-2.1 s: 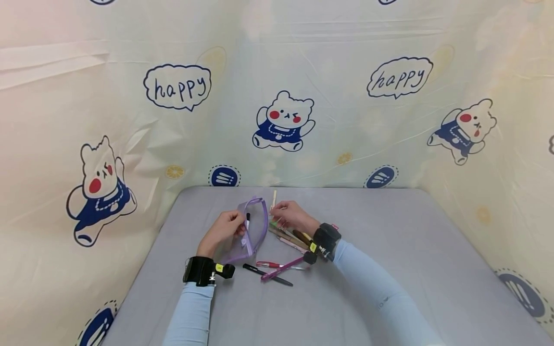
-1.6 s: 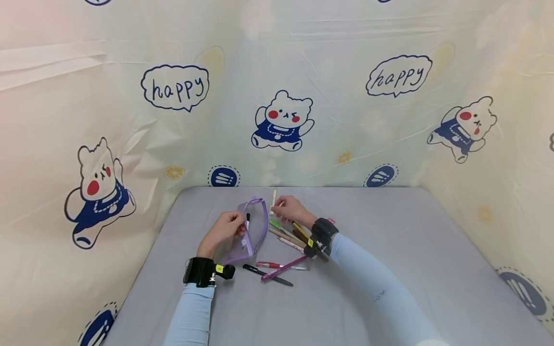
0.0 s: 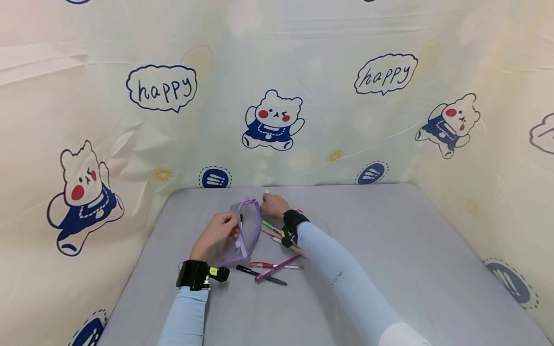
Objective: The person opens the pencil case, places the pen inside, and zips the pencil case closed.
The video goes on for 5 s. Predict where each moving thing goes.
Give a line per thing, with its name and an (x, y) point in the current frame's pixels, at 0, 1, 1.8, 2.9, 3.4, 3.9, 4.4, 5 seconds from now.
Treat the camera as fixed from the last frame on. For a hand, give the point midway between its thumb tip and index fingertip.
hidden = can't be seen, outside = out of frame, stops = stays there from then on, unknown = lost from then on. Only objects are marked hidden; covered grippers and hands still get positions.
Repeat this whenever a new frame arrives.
cream white pen: (266, 197) (270, 197) (276, 203) (270, 206) (266, 216) (260, 220) (255, 224) (243, 225)
right hand: (254, 205) (258, 207) (265, 205) (258, 211) (255, 220) (249, 225) (242, 229) (243, 223)

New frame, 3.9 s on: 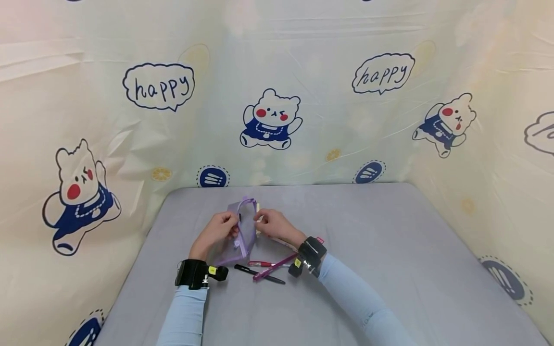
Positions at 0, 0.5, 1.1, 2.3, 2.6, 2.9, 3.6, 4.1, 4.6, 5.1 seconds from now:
cream white pen: (258, 219) (253, 223) (241, 224) stops
yellow and black pen: (294, 230) (294, 230) (294, 230) (294, 230) (294, 230) (294, 230) (297, 230) (297, 228) (298, 226) (288, 220)
right hand: (247, 224) (240, 228) (241, 222) (283, 222) (285, 225) (285, 228) (288, 231) (286, 233) (286, 224) (278, 219)

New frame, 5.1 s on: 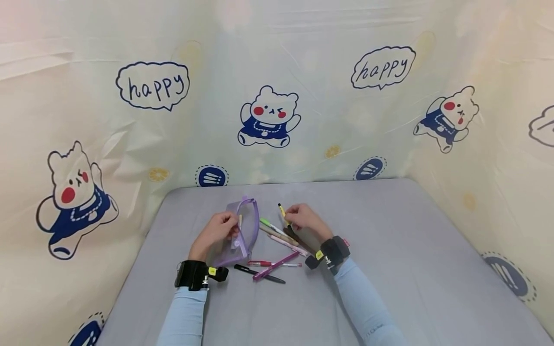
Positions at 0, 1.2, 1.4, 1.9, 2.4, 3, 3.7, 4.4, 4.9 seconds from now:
yellow and black pen: (287, 219) (261, 221) (258, 221) (251, 221) (242, 223) stops
right hand: (278, 218) (251, 219) (248, 219) (242, 219) (236, 218) (244, 212) (253, 216) (270, 223) (280, 227)

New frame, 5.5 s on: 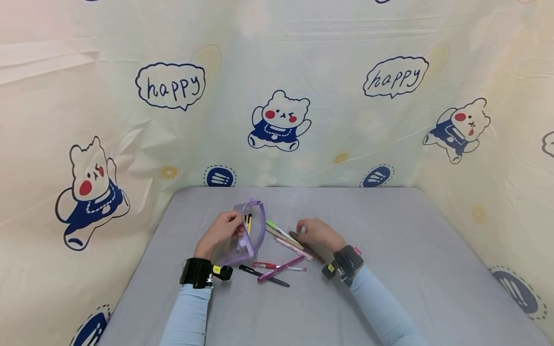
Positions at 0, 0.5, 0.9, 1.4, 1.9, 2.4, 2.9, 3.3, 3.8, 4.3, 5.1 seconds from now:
dark brown pen: (307, 247) (307, 245) (307, 245) (307, 241) (304, 236) (293, 231) (286, 229) (280, 224) (265, 224) (257, 224) (253, 228)
right hand: (289, 238) (289, 240) (289, 241) (290, 237) (288, 229) (279, 221) (271, 219) (264, 217) (252, 217) (247, 215) (251, 213)

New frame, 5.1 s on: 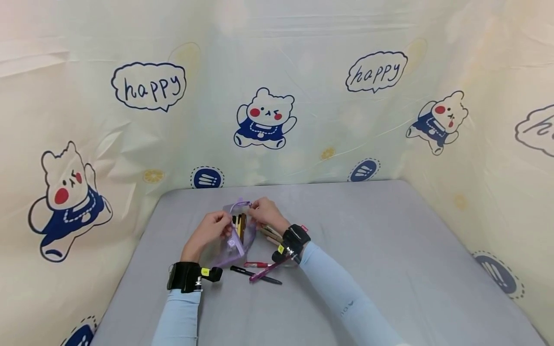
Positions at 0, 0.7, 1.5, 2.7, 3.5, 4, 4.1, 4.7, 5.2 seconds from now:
green and white pen: (272, 231) (272, 231) (272, 231) (272, 230) (275, 229) (276, 227) (276, 226) (269, 224) (261, 225)
right hand: (240, 214) (248, 216) (259, 220) (263, 231) (265, 232) (266, 229) (265, 226) (258, 224) (251, 224)

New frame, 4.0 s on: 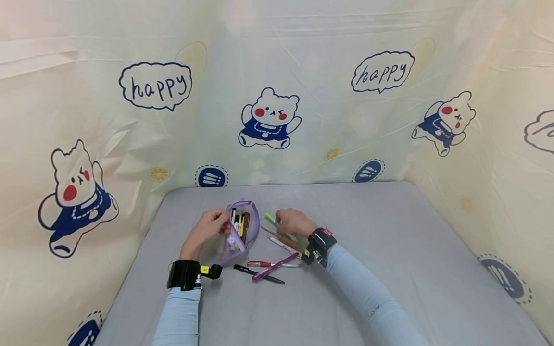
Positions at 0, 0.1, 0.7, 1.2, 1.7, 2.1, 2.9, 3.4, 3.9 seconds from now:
green and white pen: (280, 227) (280, 226) (272, 224) (265, 224) (259, 224) (254, 224) (241, 225) hidden hidden
right hand: (269, 228) (269, 226) (261, 223) (255, 224) (249, 223) (244, 223) (234, 221) (238, 220) (244, 219)

